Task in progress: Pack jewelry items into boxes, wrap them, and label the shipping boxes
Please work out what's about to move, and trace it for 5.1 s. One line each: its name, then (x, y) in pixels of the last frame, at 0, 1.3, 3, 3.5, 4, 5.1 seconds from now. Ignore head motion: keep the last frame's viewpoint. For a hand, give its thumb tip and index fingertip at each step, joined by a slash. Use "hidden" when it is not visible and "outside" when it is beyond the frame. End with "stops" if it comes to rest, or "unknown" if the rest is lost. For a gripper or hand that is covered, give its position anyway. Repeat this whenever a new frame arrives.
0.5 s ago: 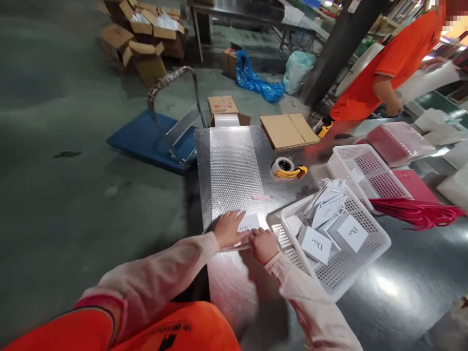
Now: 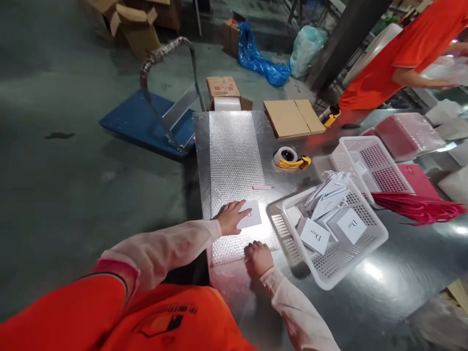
white Dior jewelry box: (249, 214) (245, 215) (248, 208) (245, 188) (246, 182) (239, 164)
long bubble wrap sheet: (237, 180) (234, 159) (234, 154) (233, 140) (234, 138) (230, 129)
small pink utility knife: (263, 187) (250, 186) (288, 183) stops
left hand: (239, 230)/(251, 211) (246, 224)/(250, 214) (242, 217)/(246, 194) (241, 185)/(239, 180) (242, 186)/(246, 176) (234, 178)/(238, 155)
right hand: (248, 254)/(247, 253) (253, 192)/(249, 191) (252, 211)/(247, 199) (253, 186)/(243, 174) (252, 173)/(248, 167) unknown

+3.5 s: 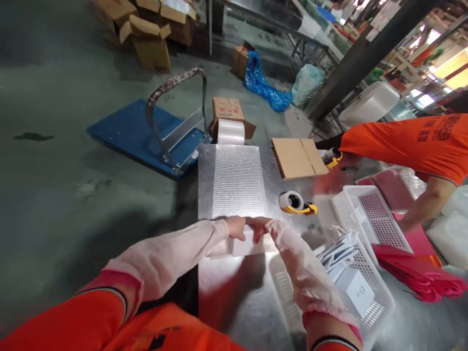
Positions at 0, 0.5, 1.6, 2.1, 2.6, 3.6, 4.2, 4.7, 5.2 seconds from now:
white Dior jewelry box: (247, 242) (249, 233) (242, 210) (240, 217) (238, 224) (241, 225) (239, 226) (270, 243) (261, 251)
long bubble wrap sheet: (239, 185) (240, 182) (236, 171) (239, 172) (241, 173) (237, 170) stops
small pink utility knife: (293, 236) (293, 236) (293, 236) (293, 236) (267, 195) (206, 184) (238, 178) stops
yellow tape dispenser with tape roll: (296, 204) (296, 204) (296, 204) (296, 204) (296, 204) (296, 204) (296, 204) (295, 208) (274, 213)
left hand: (243, 240)/(241, 230) (244, 239)/(248, 225) (235, 227)/(242, 199) (288, 211)/(288, 213) (266, 199)/(263, 201) (193, 188)/(199, 191) (239, 212)/(235, 215) (290, 218)/(296, 212) (273, 230)/(285, 215)
right hand: (256, 239)/(246, 221) (256, 224)/(252, 214) unknown

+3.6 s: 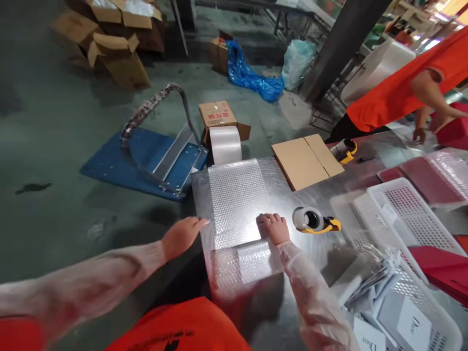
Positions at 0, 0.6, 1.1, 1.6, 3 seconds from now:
white Dior jewelry box: (254, 261) (252, 264) (291, 275) (283, 290) (269, 283)
small pink utility knife: (205, 222) (241, 203) stops
yellow tape dispenser with tape roll: (314, 221) (314, 221) (312, 226) (288, 244) (225, 294)
left hand: (189, 236)/(198, 234) (249, 250)/(244, 253) (309, 247)/(315, 236) (294, 283)/(305, 254) (214, 331)/(235, 301)
right hand: (267, 223)/(263, 217) (257, 251)/(251, 238) (286, 306)/(295, 290) (280, 322)/(278, 304) (272, 287)/(280, 280)

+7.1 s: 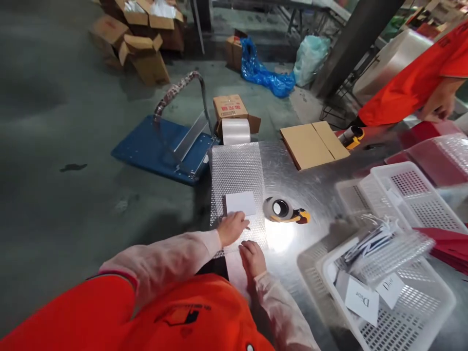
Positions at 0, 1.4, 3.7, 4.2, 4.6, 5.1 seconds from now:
white Dior jewelry box: (240, 204) (242, 204) (247, 194) (240, 202) stops
long bubble wrap sheet: (238, 190) (233, 164) (231, 159) (232, 161) stops
small pink utility knife: hidden hidden hidden (247, 175) (221, 179) (186, 183)
left hand: (245, 226)/(247, 221) (240, 207)/(246, 202) (235, 205)/(236, 198) (245, 176)/(245, 181) unknown

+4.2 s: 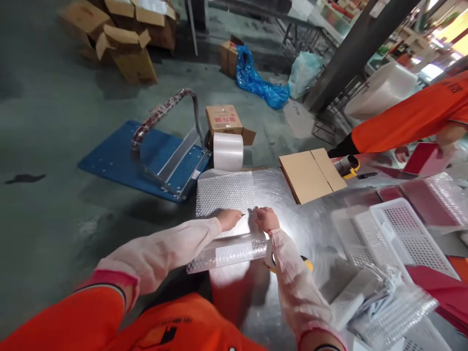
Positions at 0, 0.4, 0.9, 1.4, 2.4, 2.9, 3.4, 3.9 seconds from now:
white Dior jewelry box: (234, 253) (234, 253) (234, 253) (234, 253) (238, 250) (266, 305) (262, 325) (260, 327)
small pink utility knife: (242, 214) (211, 221) (169, 229) (233, 196) (227, 201) stops
yellow tape dispenser with tape roll: (287, 261) (287, 261) (287, 261) (287, 261) (287, 261) (287, 261) (283, 267) outside
right hand: (254, 219)/(252, 211) (251, 222)/(250, 204) (253, 225)/(250, 199) (246, 222)/(238, 210) (241, 259)/(242, 243) (255, 324)/(262, 308) outside/(252, 339) (247, 349)/(248, 341)

